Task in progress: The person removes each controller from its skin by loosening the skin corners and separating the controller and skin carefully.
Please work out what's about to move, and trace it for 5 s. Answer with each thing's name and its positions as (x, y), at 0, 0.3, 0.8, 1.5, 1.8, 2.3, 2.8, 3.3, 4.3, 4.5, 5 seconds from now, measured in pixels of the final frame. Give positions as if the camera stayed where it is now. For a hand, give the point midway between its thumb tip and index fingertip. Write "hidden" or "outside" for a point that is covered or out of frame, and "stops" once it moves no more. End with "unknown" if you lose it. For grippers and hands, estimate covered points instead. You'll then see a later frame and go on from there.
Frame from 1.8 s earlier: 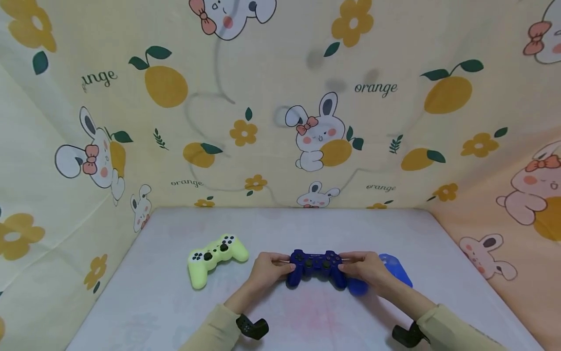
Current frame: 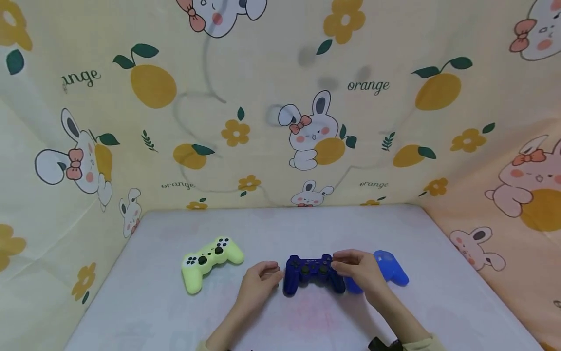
white controller with light green skin: (211, 257) (211, 257) (211, 257) (211, 257) (212, 258) (211, 257) (214, 255) (234, 261) (287, 287) (295, 294) (302, 301)
left hand: (285, 268) (262, 279) (204, 279) (188, 274) (192, 273) (193, 272) (196, 267) (213, 268) (265, 291) (274, 296) (280, 304)
right hand: (337, 259) (312, 256) (280, 245) (250, 240) (247, 247) (244, 252) (247, 253) (267, 263) (318, 289) (324, 295) (332, 303)

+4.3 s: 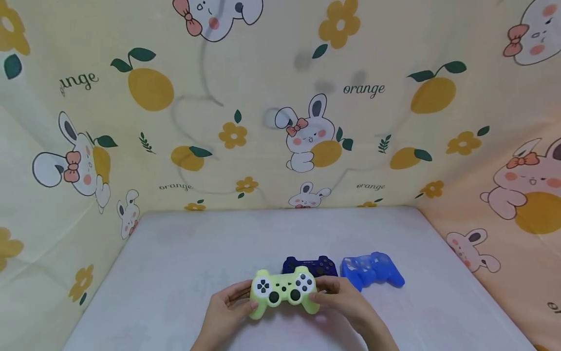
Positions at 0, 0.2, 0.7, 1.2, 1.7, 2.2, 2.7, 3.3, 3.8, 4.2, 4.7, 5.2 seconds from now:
white controller with light green skin: (283, 289) (291, 295) (298, 302) (299, 302) (299, 304) (299, 304) (300, 307) (301, 309) stops
left hand: (262, 292) (270, 297) (276, 305) (277, 306) (277, 300) (285, 292) (287, 293) (291, 296) stops
right hand: (314, 291) (320, 296) (327, 305) (328, 305) (328, 306) (329, 306) (324, 290) (315, 297) stops

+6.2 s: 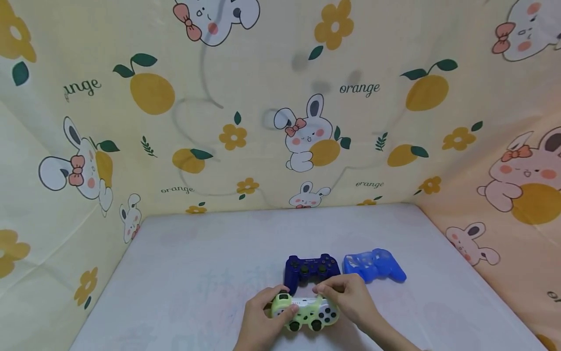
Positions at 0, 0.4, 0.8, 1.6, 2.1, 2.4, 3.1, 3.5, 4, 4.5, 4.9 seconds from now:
right hand: (321, 288) (329, 287) (341, 288) (349, 299) (351, 301) (355, 305) (350, 300) (340, 293) (331, 288) (327, 288) (325, 287)

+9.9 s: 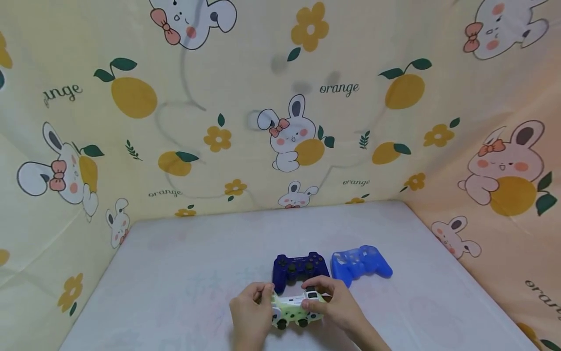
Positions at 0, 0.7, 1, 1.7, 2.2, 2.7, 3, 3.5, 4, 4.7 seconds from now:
left hand: (277, 285) (258, 287) (268, 291) (273, 294) (267, 299) (263, 303) (260, 303) (265, 299) (273, 294) (272, 296)

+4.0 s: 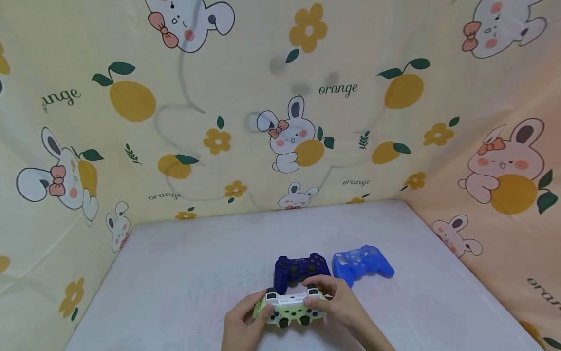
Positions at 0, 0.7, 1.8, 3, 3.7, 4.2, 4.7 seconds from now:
left hand: (275, 296) (273, 298) (270, 292) (276, 300) (271, 298) (276, 314) (276, 312)
right hand: (309, 292) (312, 292) (313, 283) (316, 297) (319, 292) (324, 306) (323, 306)

